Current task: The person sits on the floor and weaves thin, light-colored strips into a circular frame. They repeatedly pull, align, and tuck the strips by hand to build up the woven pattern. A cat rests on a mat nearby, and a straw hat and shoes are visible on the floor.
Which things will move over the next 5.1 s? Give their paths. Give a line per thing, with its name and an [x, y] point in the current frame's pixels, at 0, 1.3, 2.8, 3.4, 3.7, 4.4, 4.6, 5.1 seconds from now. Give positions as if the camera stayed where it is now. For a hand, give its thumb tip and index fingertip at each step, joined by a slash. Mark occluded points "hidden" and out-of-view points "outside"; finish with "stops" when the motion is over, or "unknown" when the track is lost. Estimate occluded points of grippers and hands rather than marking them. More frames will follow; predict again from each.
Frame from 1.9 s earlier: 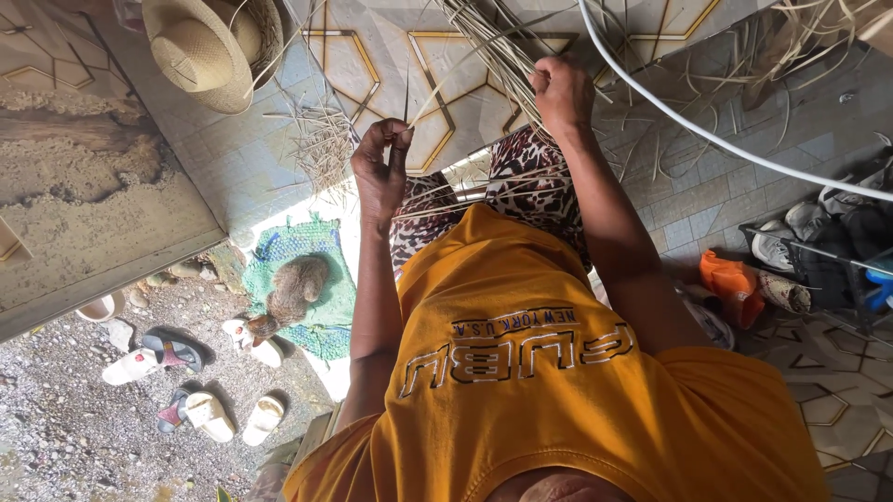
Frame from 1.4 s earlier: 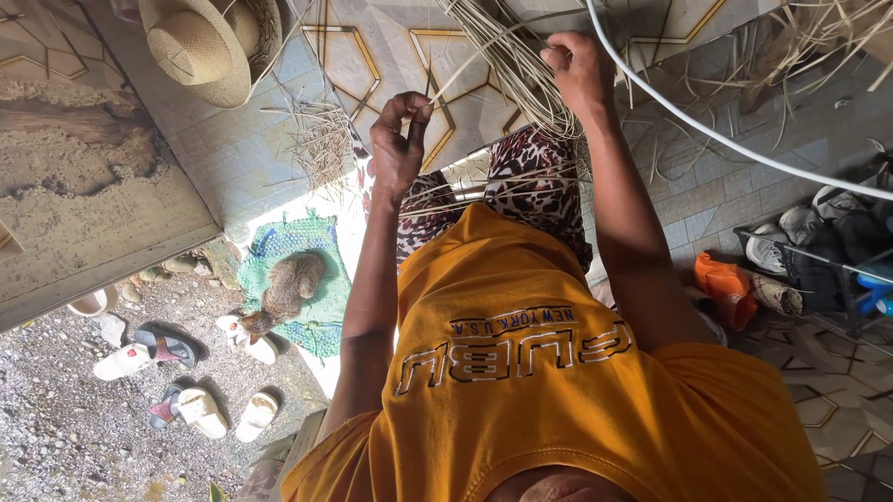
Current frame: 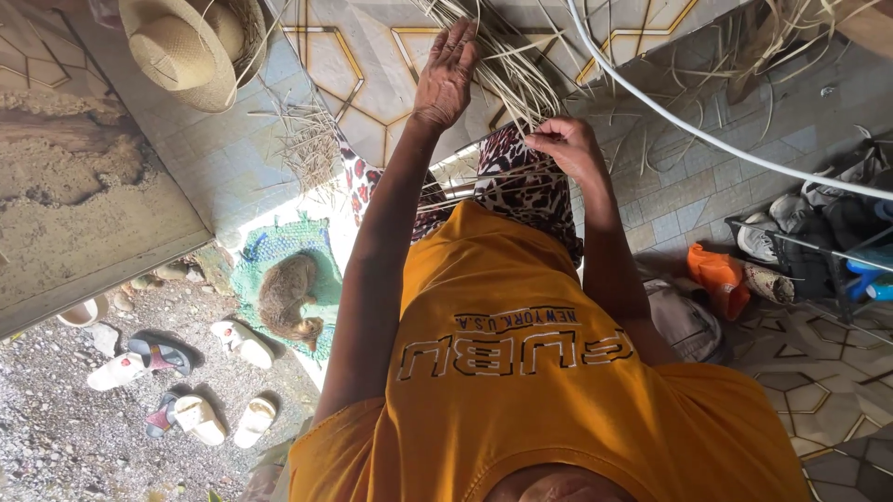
thin pale straw strip: [511, 105] [537, 37] [485, 81] [430, 73] [408, 83] [413, 115] [370, 111] [491, 117]
left hand: [469, 58]/[480, 33] [402, 113]/[421, 93] [197, 178]/[195, 176] [439, 134]/[447, 130] [396, 142]/[402, 147] [233, 145]/[209, 141] [341, 125]/[289, 110] [482, 165]/[482, 167]
right hand: [527, 142]/[532, 138] [747, 122]/[746, 109] [747, 32]/[749, 7] [462, 135]/[455, 139] [539, 78]/[527, 87] [692, 92]/[674, 85] [583, 104]/[568, 102] [538, 93]/[525, 91]

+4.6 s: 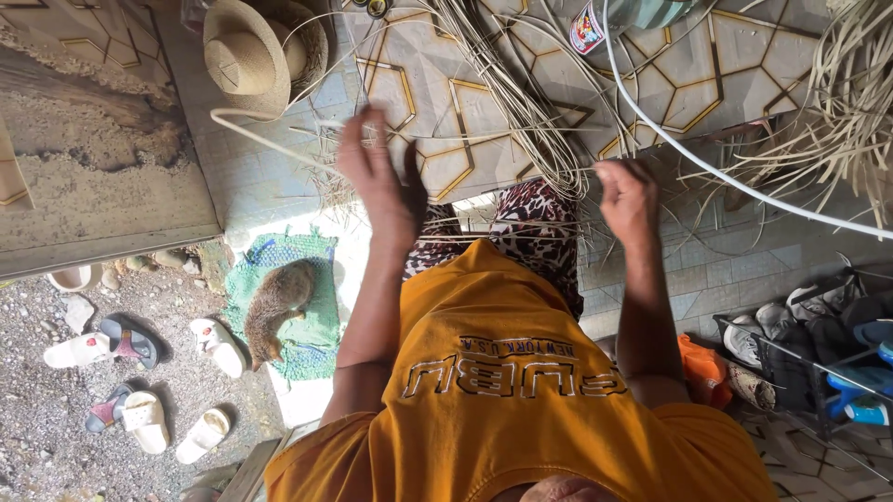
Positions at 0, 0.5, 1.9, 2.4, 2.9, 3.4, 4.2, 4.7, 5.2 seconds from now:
thin pale straw strip: [433, 137] [534, 164] [676, 96] [515, 134] [451, 134] [422, 135] [361, 116] [502, 153] [448, 108]
left hand: [412, 139]/[379, 115] [521, 200]/[519, 202] [324, 137]/[323, 136] [505, 144]/[505, 137] [415, 74]/[419, 79] [314, 45]/[305, 33] [147, 107]/[129, 95] [297, 139]/[300, 138] [402, 149]/[406, 147]
right hand: [610, 172]/[598, 167] [575, 153]/[565, 149] [769, 175]/[785, 168] [508, 166]/[510, 156] [504, 209]/[504, 209] [525, 218]/[520, 219] [597, 190]/[600, 194] [718, 182]/[714, 178] [723, 92]/[732, 66]

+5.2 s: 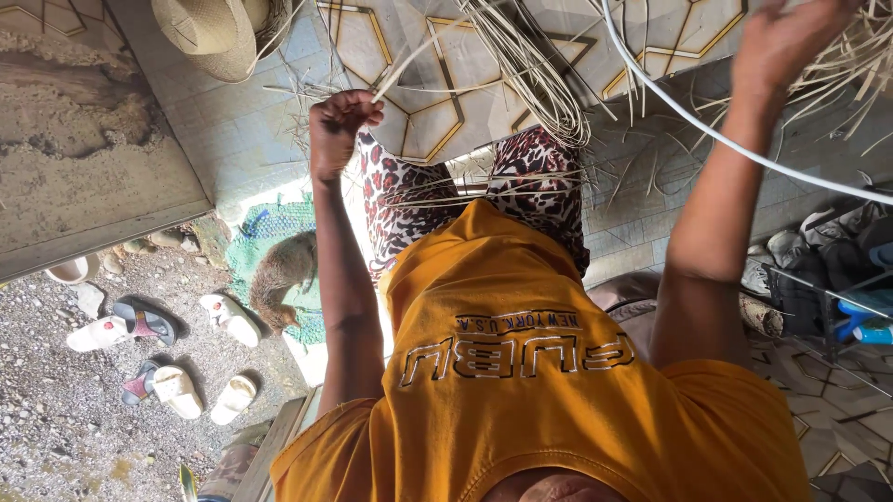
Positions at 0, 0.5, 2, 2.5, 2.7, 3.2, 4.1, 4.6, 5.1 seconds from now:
thin pale straw strip: [421, 50] [433, 89] [414, 106] [419, 119] [420, 127] [420, 117] [470, 189] hidden hidden
left hand: [373, 105]/[378, 102] [411, 99]/[416, 95] [410, 104]/[417, 105] [414, 121]/[418, 117] [413, 127]/[418, 126] [367, 149]/[373, 152] [350, 200]/[357, 197] [332, 199]/[349, 187] [395, 119]/[401, 95]
right hand: outside [451, 100]/[440, 76] [421, 110]/[416, 104] [416, 120]/[418, 117] [415, 132]/[406, 108] [482, 87]/[471, 82] [613, 186]/[608, 157] [554, 130]/[564, 97] [573, 118]/[573, 109]

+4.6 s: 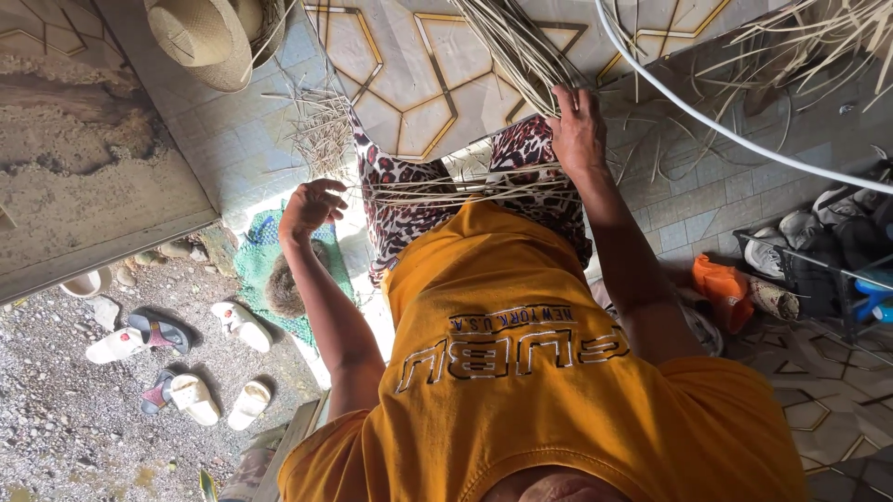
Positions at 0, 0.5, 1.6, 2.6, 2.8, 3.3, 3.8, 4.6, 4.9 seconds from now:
thin pale straw strip: hidden hidden [817, 119] [504, 108] [490, 111] [458, 102] [469, 125] [395, 85] [360, 64]
left hand: [330, 201]/[346, 189] [387, 117]/[392, 93] [526, 95]/[534, 66] [455, 151]/[460, 165] [386, 165]/[390, 170] [398, 177]/[409, 182] [400, 163]/[414, 165] [250, 171]/[255, 172] [139, 212]/[141, 213]
right hand: [550, 120]/[557, 86] [568, 106]/[567, 98] outside [576, 71]/[565, 65] [604, 61]/[592, 59] [622, 33]/outside [417, 144]/[398, 149] [555, 70]/[538, 65] [620, 73]/[602, 63]

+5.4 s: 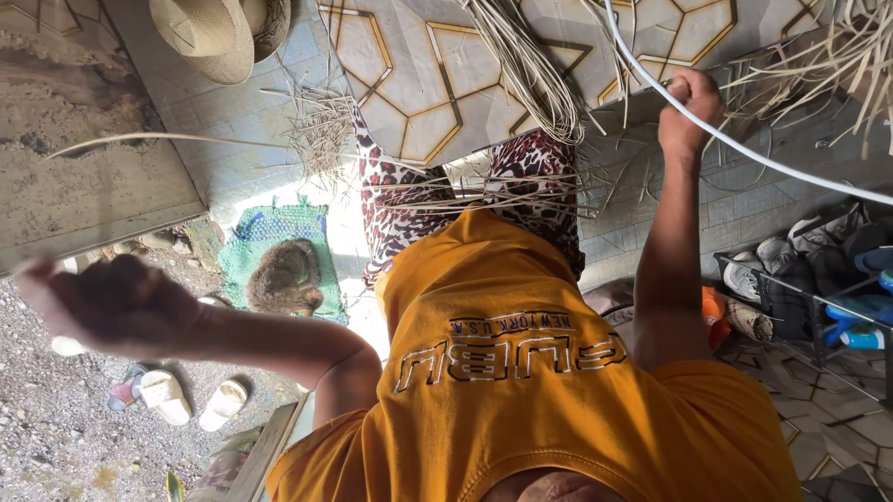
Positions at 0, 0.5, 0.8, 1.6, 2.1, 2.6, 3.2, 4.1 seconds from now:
thin pale straw strip: [279, 145] [461, 81] [476, 68] [345, 175] [334, 125] [418, 91] [363, 167] [366, 104]
left hand: [48, 287]/[56, 273] [472, 201]/[455, 219] [469, 207]/[471, 211] [5, 400]/outside [236, 179]/[233, 169] [485, 150]/[484, 128] [448, 160]/[456, 173] [429, 106]/[423, 145]
right hand: [685, 87]/[673, 78] [477, 185]/[469, 180] [470, 175]/[468, 179] [601, 63]/[587, 59] [593, 64]/[583, 55] [498, 128]/[487, 117] [524, 99]/[514, 104] [517, 110]/[534, 77]

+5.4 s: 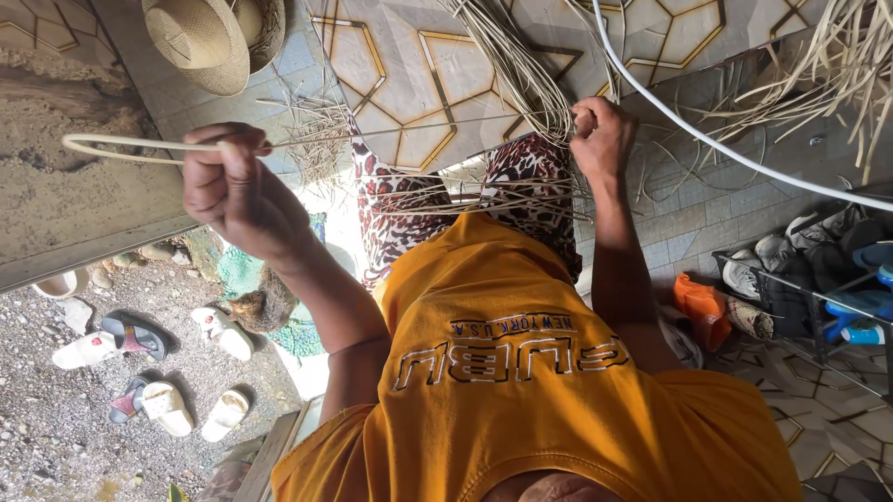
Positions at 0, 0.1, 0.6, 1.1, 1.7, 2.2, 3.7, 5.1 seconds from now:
thin pale straw strip: [279, 144] [278, 142] [244, 172] [265, 126] [378, 212] [283, 174] [330, 107] [213, 189]
left hand: [237, 147]/[256, 154] [181, 149]/[184, 159] [20, 222]/[28, 237] [383, 197]/[398, 193] [424, 180]/[437, 180] [233, 179]/[231, 179] [371, 110]/[370, 115] [70, 236]/[65, 226]
right hand: [585, 109]/[577, 110] [607, 118]/[595, 112] [689, 137]/[681, 124] [547, 121]/[527, 110] [460, 149]/[457, 158] [576, 117]/[564, 117] [419, 137]/[408, 127] [676, 84]/[664, 83]

